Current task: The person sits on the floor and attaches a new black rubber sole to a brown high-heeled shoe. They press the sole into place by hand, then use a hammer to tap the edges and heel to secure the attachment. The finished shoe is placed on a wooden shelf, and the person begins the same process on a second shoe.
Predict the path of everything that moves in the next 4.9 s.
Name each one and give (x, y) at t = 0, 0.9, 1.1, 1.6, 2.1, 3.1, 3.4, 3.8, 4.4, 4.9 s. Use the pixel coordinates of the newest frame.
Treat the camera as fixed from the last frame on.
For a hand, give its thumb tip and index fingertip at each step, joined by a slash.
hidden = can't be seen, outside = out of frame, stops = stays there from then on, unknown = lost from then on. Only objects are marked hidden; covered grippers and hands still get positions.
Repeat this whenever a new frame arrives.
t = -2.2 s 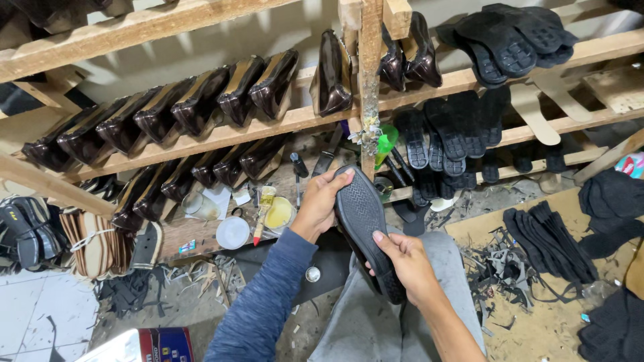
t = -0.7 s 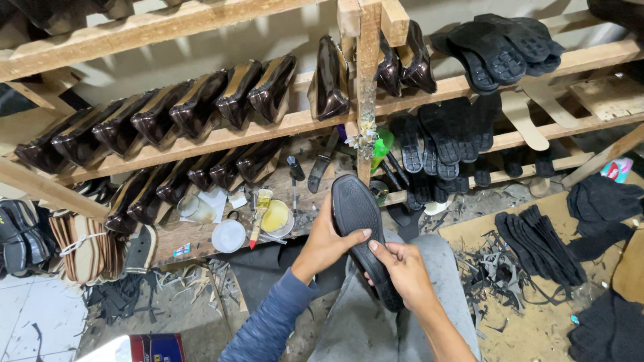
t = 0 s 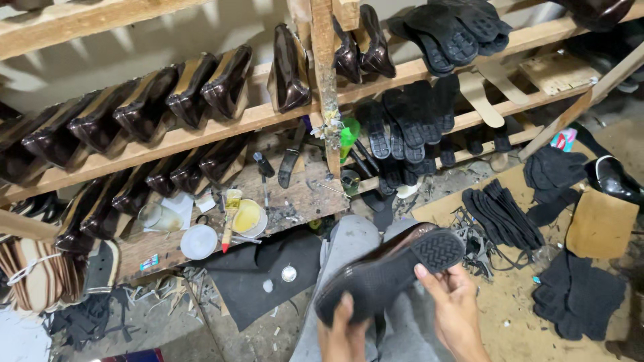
glossy brown shoe with black rubber sole: (388, 274) (388, 302) (389, 303) (389, 297) (387, 301) (385, 303) (391, 268) (397, 226) (398, 230) (391, 210)
left hand: (348, 301)/(341, 289) (380, 295)/(373, 276) (381, 294)/(372, 275) (383, 293)/(370, 272) (381, 295)/(369, 276) (393, 288)/(370, 256) (398, 282)/(370, 232) (406, 244)/(405, 188) (409, 244)/(409, 203) (374, 212)/(356, 176)
right hand: (420, 271)/(424, 254) (396, 299)/(410, 276) (401, 297)/(409, 278) (401, 299)/(410, 280) (397, 302)/(407, 282) (396, 302)/(428, 229) (404, 291)/(449, 212) (407, 242)/(450, 169) (419, 243)/(467, 179) (396, 239)/(434, 151)

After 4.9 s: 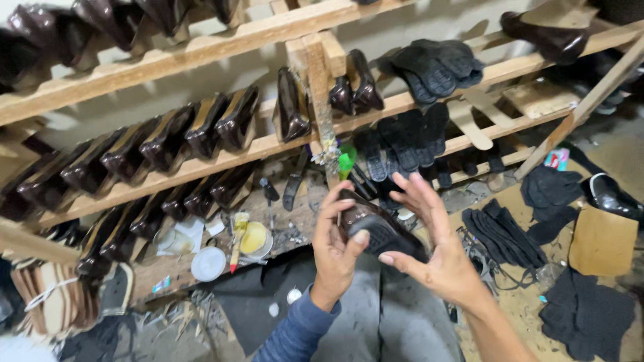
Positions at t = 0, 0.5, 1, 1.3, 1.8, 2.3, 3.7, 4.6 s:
glossy brown shoe with black rubber sole: (380, 231) (383, 260) (376, 258) (377, 258) (380, 256) (382, 259) (377, 268) (379, 271)
left hand: (365, 233)/(350, 202) (359, 281)/(350, 248) (360, 272)/(349, 250) (359, 269)/(347, 250) (384, 277)/(379, 247) (382, 268)/(379, 252) (412, 274)/(404, 253) (426, 275)/(421, 260)
right hand: (386, 257)/(414, 180) (383, 279)/(388, 254) (378, 265)/(383, 260) (372, 262)/(378, 245) (402, 270)/(403, 259) (397, 270)/(398, 246) (420, 272)/(419, 252) (434, 277)/(431, 258)

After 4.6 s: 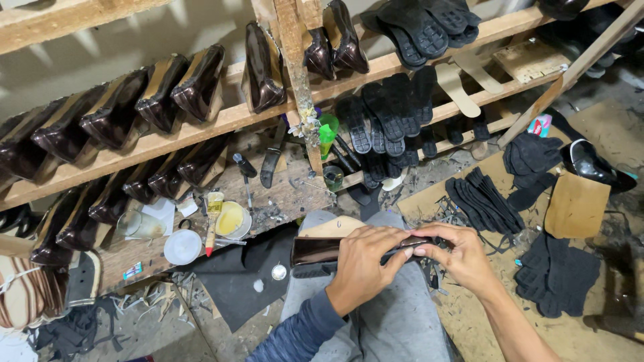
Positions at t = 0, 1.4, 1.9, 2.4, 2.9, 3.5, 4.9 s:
glossy brown shoe with black rubber sole: (362, 247) (348, 254) (341, 262) (351, 265) (359, 262) (345, 248) (359, 248)
left hand: (410, 252)/(405, 237) (358, 276)/(341, 228) (354, 273)/(343, 240) (365, 267)/(355, 255) (362, 256)/(366, 243) (339, 243)/(345, 225) (324, 254)/(323, 239)
right hand: (418, 251)/(414, 232) (366, 269)/(370, 258) (360, 273)/(366, 263) (370, 270)/(377, 265) (378, 265)/(386, 255) (359, 249)/(369, 237) (338, 268)/(344, 246)

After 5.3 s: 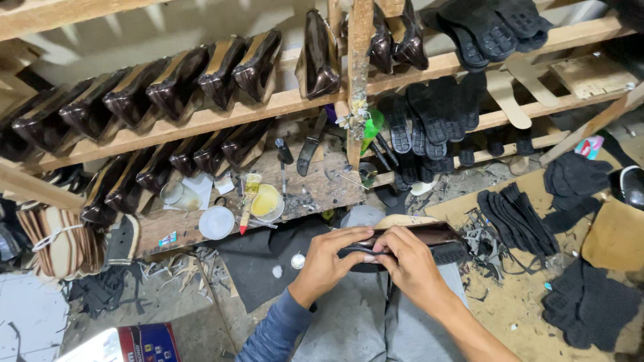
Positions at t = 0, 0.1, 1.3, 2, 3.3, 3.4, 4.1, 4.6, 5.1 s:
left hand: (370, 258)/(369, 231) (370, 256)/(370, 233) (377, 253)/(377, 240) (395, 269)/(399, 255) (423, 258)/(412, 245) (423, 258)/(412, 246) (421, 261)/(411, 251) (390, 262)/(390, 246) (395, 257)/(391, 252)
right hand: (378, 258)/(380, 247) (376, 256)/(381, 246) (387, 262)/(397, 251) (441, 273)/(447, 248) (433, 267)/(444, 247) (434, 265)/(444, 233) (432, 267)/(431, 239) (427, 260)/(429, 233) (416, 264)/(419, 247)

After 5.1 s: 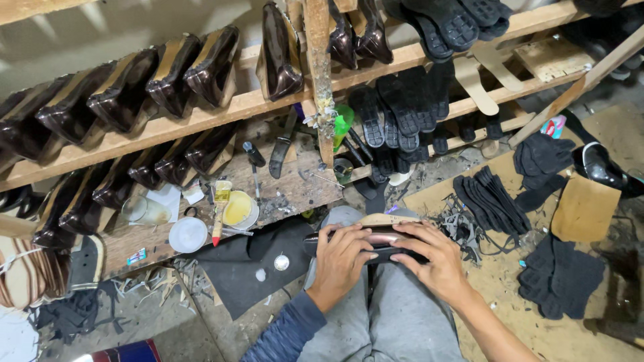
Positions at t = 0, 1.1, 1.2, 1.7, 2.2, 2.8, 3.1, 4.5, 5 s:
glossy brown shoe with black rubber sole: (374, 241) (372, 239) (374, 238) (373, 238) (375, 241) (375, 241) (376, 241) (362, 232) (351, 228)
left hand: (373, 254)/(368, 249) (372, 249)/(367, 244) (369, 252)/(369, 237) (361, 249)/(358, 244) (345, 248)/(342, 233) (342, 248)/(341, 241) (341, 244)/(338, 236) (307, 212)/(312, 203) (349, 220)/(338, 190)
right hand: (393, 260)/(396, 242) (383, 248)/(389, 231) (382, 249)/(387, 231) (374, 249)/(380, 239) (360, 251)/(359, 241) (355, 247)/(359, 241) (353, 246)/(357, 226) (399, 229)/(392, 210) (367, 231)/(371, 198)

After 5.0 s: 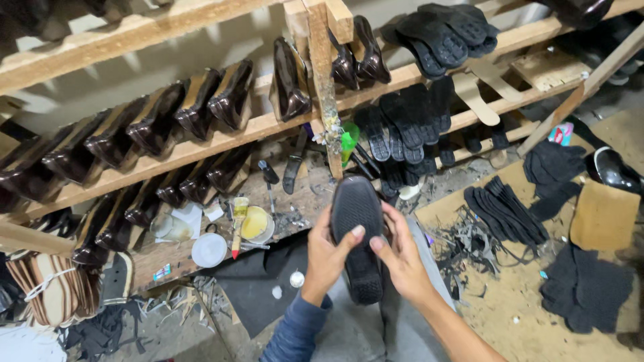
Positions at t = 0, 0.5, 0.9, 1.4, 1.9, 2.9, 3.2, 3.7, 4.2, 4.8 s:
glossy brown shoe with black rubber sole: (360, 237) (366, 233) (365, 235) (360, 229) (357, 226) (380, 238) (371, 246) (368, 244) (394, 305) (386, 318)
metal hammer with black handle: hidden hidden hidden hidden hidden hidden hidden hidden (503, 324) (459, 302)
left hand: (358, 229)/(347, 201) (370, 221)/(358, 193) (364, 205)/(359, 193) (358, 220)/(352, 197) (357, 240)/(349, 205) (382, 243)/(370, 213) (371, 255)/(355, 224) (370, 257)/(352, 224) (401, 331)/(374, 273) (376, 235)/(384, 238)
right hand: (376, 239)/(379, 208) (374, 213)/(375, 192) (372, 203)/(369, 192) (365, 219)/(373, 194) (358, 242)/(367, 197) (453, 288)/(452, 290) (440, 305)/(443, 309) (445, 306)/(449, 311) (482, 302)/(486, 309) (440, 281)/(424, 270)

